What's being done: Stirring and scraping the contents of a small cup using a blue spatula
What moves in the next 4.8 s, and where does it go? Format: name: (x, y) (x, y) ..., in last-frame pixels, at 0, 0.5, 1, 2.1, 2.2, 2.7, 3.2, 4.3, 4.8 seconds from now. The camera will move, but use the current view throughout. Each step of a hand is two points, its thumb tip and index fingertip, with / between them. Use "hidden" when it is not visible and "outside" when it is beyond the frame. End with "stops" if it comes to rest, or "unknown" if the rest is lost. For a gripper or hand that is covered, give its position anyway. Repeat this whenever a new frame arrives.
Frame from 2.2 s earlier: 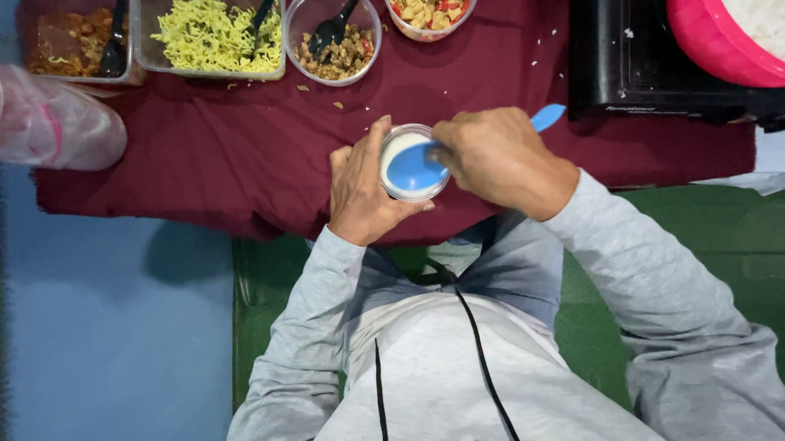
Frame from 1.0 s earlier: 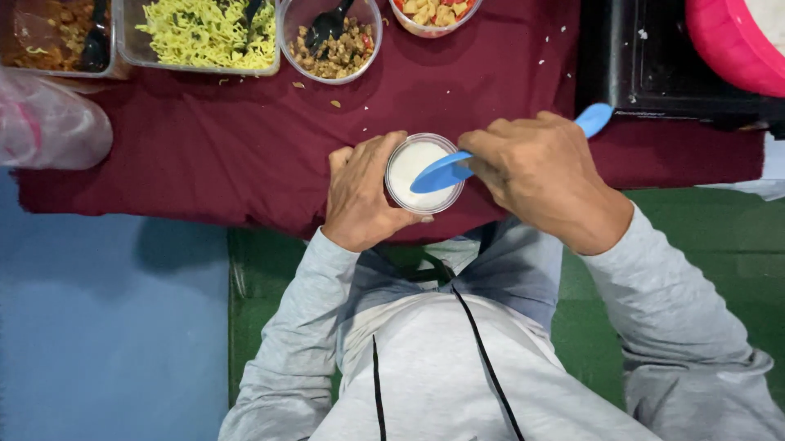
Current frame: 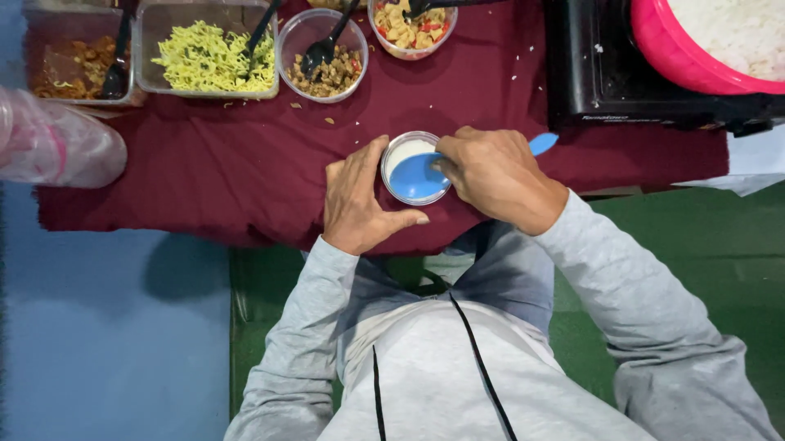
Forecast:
blue plastic rice spatula: (459, 167) (459, 167) (455, 164) (447, 148) (451, 148) (458, 163) (443, 169) (454, 140) (475, 164)
small clear cup of white rice: (416, 168) (404, 178) (404, 178) (408, 178) (408, 175) (399, 169) stops
right hand: (442, 164)/(452, 166) (447, 164)/(450, 176) (441, 164)/(442, 165) (431, 151)/(436, 141) (430, 151)/(434, 142) (452, 163)/(447, 147) (427, 172)/(434, 173) (425, 151)/(430, 138) (465, 164)/(463, 147)

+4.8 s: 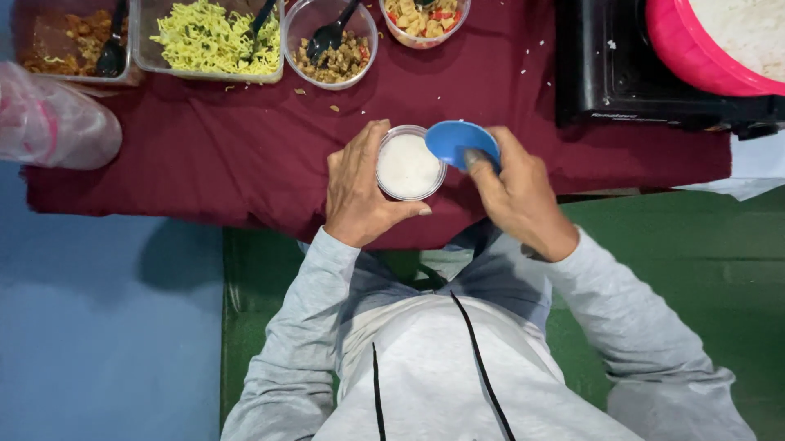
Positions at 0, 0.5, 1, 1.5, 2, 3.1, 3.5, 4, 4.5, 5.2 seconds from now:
blue plastic rice spatula: (483, 159) (459, 158) (461, 159) (462, 141) (462, 147) (452, 162) (462, 157) (469, 151) (463, 138) (477, 162)
right hand: (473, 159)/(473, 141) (439, 158)/(447, 161) (443, 162)/(452, 160) (440, 142)/(453, 136) (445, 146)/(444, 137) (437, 161)/(442, 162) (441, 159)/(458, 158) (445, 148)/(465, 146) (446, 135)/(457, 129) (465, 157)/(463, 154)

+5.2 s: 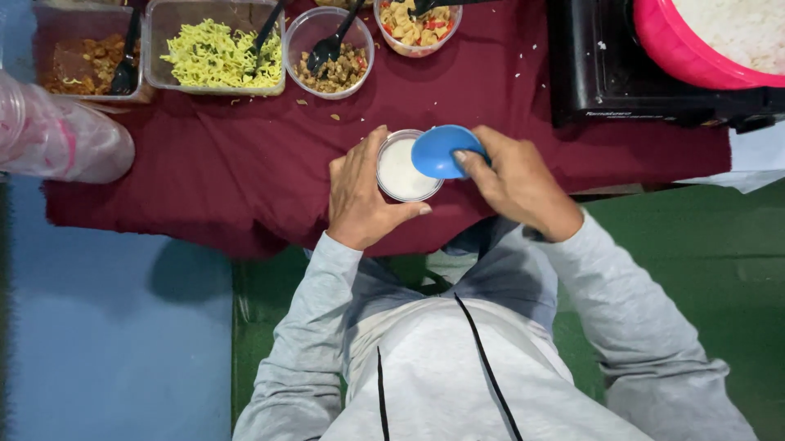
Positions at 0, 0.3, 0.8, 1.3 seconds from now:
blue plastic rice spatula: (476, 163) (462, 155) (460, 152) (465, 149)
right hand: (464, 159)/(462, 156) (441, 154)/(451, 153) (440, 151)/(456, 147) (444, 145)/(457, 142)

